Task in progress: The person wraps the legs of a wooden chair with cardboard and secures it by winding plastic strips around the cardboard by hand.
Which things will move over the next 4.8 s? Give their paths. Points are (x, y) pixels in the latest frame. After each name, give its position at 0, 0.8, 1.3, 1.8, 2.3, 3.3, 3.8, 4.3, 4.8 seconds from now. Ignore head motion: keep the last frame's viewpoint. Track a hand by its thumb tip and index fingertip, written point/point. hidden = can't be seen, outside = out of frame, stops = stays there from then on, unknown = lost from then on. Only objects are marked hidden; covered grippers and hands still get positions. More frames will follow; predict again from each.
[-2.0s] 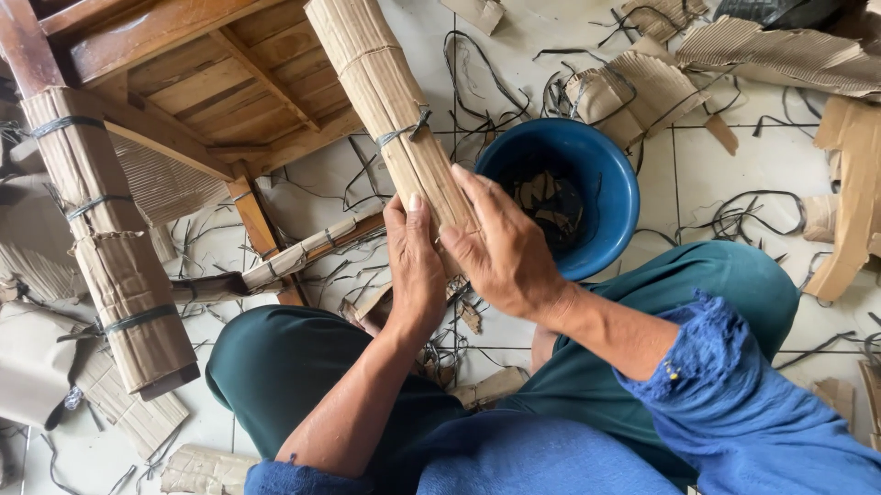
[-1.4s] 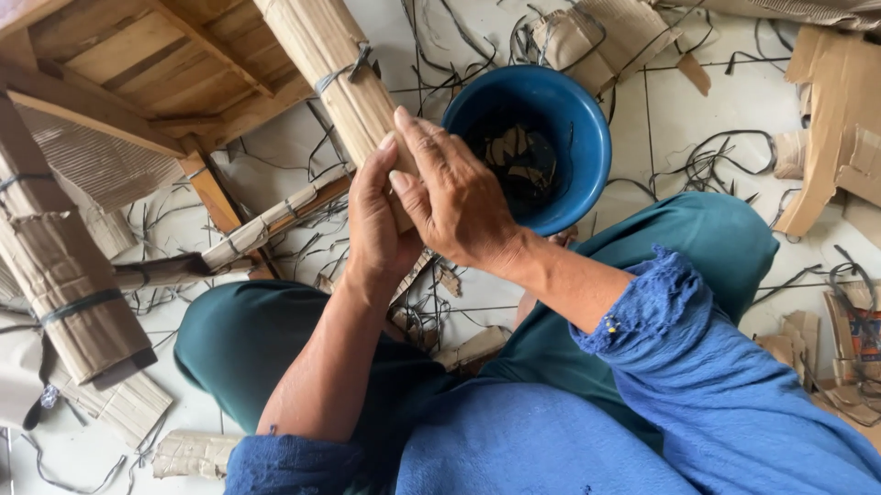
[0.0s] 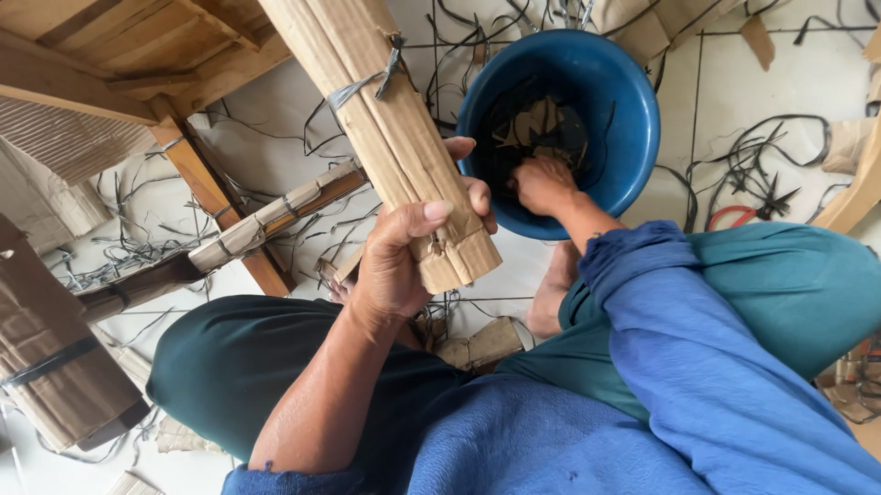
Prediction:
long grey plastic strip: hidden (465, 191) (476, 172) (420, 174) (408, 154) (439, 167) (437, 151) (426, 170) (442, 124)
left hand: (441, 213)/(470, 149) (412, 182)/(430, 181) (367, 196)/(373, 188) (438, 185)/(444, 147) (407, 150)/(417, 165) (432, 190)/(414, 163) (421, 180)/(419, 166) (377, 205)/(378, 211) (408, 235)/(402, 240)
right hand: (509, 182)/(516, 183) (464, 215)/(455, 222) (480, 157)/(501, 184) (423, 171)/(443, 173) (426, 177)/(434, 147) (436, 165)/(437, 169) (432, 161)/(444, 165) (446, 148)/(452, 159) (447, 137)/(457, 150)

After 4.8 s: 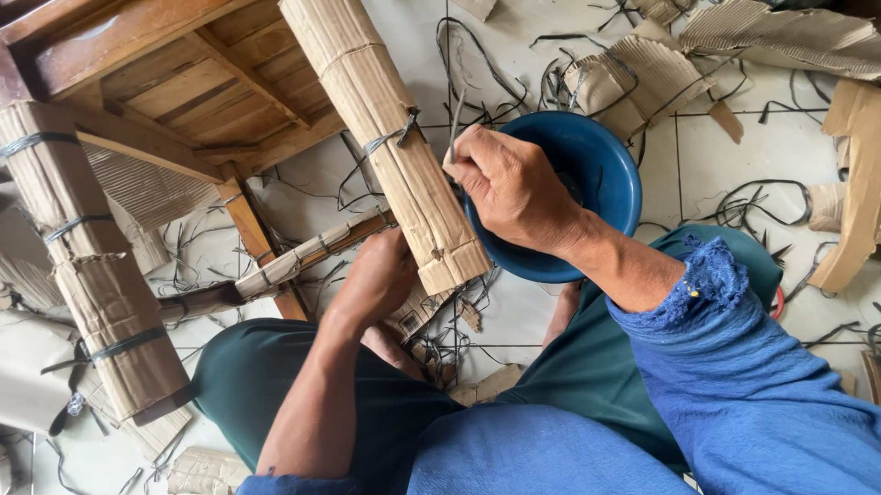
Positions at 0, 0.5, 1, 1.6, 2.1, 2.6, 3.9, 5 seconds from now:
long grey plastic strip: (449, 158) (451, 172) (431, 169) (456, 164) (485, 140) (486, 144) (442, 162) (451, 170)
left hand: (421, 250)/(416, 257) (343, 187)/(364, 212) (265, 185)/(343, 247) (417, 145)/(407, 161) (422, 169)/(423, 167) (429, 156)/(435, 157) (449, 88)/(445, 65) (411, 132)/(421, 157)
right hand: (449, 160)/(457, 171) (445, 165)/(451, 174) (443, 176)/(442, 179) (461, 131)/(464, 143) (545, 65)/(542, 81) (506, 101)/(507, 105) (419, 164)/(430, 178) (432, 161)/(435, 170)

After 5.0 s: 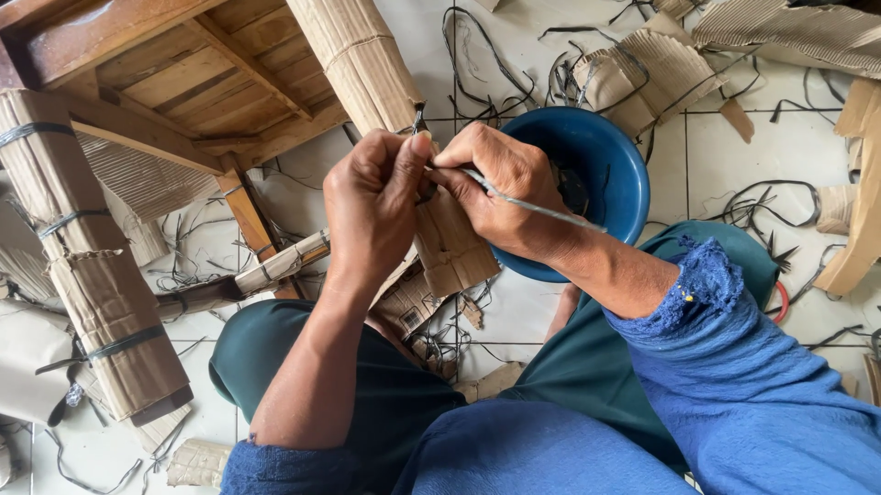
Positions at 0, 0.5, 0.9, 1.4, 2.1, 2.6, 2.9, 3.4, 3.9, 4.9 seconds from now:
long grey plastic strip: (454, 175) (444, 196) (440, 180) (443, 175) (460, 175) (469, 163) (467, 160) (468, 144) (469, 165) (426, 143)
left hand: (413, 135)/(423, 160) (406, 133)/(417, 161) (419, 147)/(394, 152) (434, 184)/(423, 203) (419, 180)/(428, 196) (430, 160)/(438, 185) (420, 159)/(429, 188) (425, 136)/(437, 169) (460, 178)/(458, 156) (437, 154)/(420, 128)
right hand: (434, 166)/(437, 175) (431, 177)/(430, 188) (438, 172)/(442, 185) (441, 151)/(445, 180) (457, 154)/(460, 187) (495, 124)/(488, 169) (473, 125)/(470, 180) (461, 116)/(469, 156) (485, 141)/(489, 180) (444, 164)/(450, 153)

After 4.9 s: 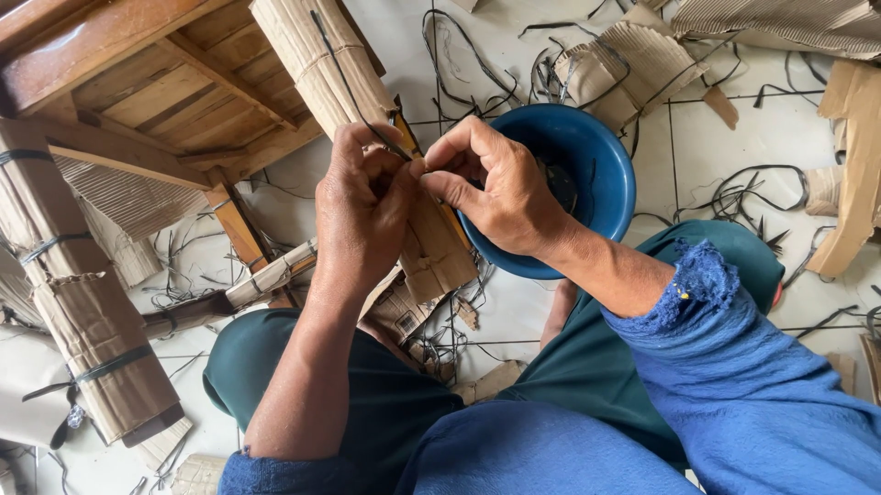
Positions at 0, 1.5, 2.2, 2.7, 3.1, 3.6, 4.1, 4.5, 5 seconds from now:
long grey plastic strip: (402, 154) (399, 165) (419, 177) (417, 179) (417, 190) (416, 190) (416, 191) (420, 191) (413, 199)
left hand: (414, 164)/(395, 140) (415, 200)/(382, 143) (414, 190)/(416, 183) (423, 194)/(412, 186) (405, 220)/(397, 218) (420, 211)/(415, 211) (413, 214)/(407, 228) (415, 219)/(418, 227) (378, 216)/(379, 215)
right hand: (421, 174)/(427, 163) (419, 175)/(407, 168) (417, 172)/(424, 192) (418, 171)/(419, 184) (419, 159)/(439, 170) (428, 152)/(437, 175) (423, 154)/(435, 174) (425, 159)/(442, 177) (470, 149)/(486, 160)

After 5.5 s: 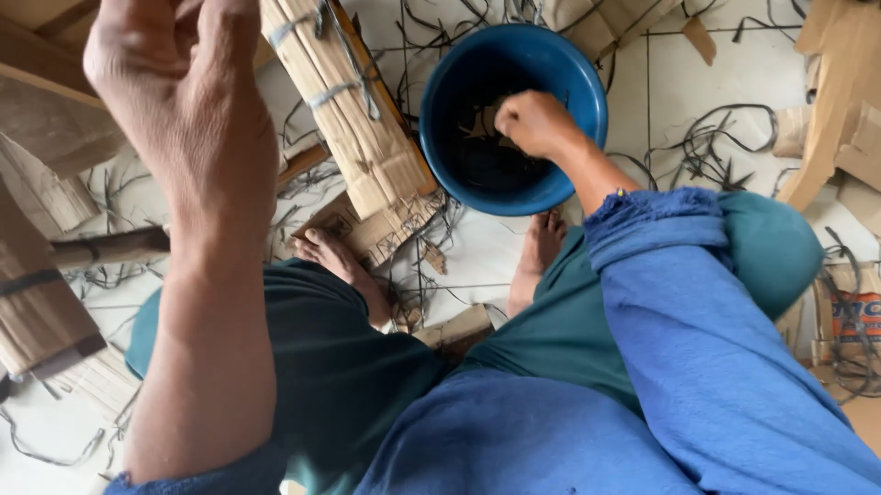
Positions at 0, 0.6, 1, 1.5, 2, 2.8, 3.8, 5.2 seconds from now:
dark grey plastic strip: hidden hidden (468, 24) outside outside outside outside outside
right hand: (501, 122)/(497, 131) (459, 157)/(447, 146) (470, 32)/(461, 39) outside outside outside outside outside

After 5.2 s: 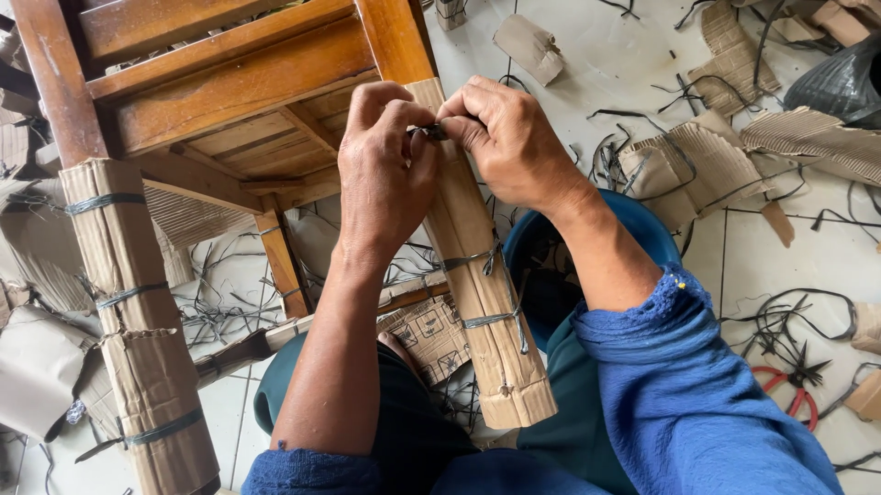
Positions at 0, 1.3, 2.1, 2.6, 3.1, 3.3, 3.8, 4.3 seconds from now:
dark grey plastic strip: (431, 131) (438, 123) (440, 114) (447, 123) (439, 126) stops
left hand: (410, 142)/(429, 124) (429, 128)/(421, 146) (434, 122)/(434, 123) (427, 107)/(417, 94) (393, 127)/(391, 124) (395, 135)/(403, 111) (400, 133)/(394, 151) (419, 136)/(395, 170)
right hand: (441, 116)/(443, 131) (442, 110)/(441, 125) (448, 107)/(441, 114) (460, 106)/(448, 95) (483, 100)/(482, 127) (479, 105)/(480, 135) (476, 100)/(474, 130) (459, 109)/(474, 144)

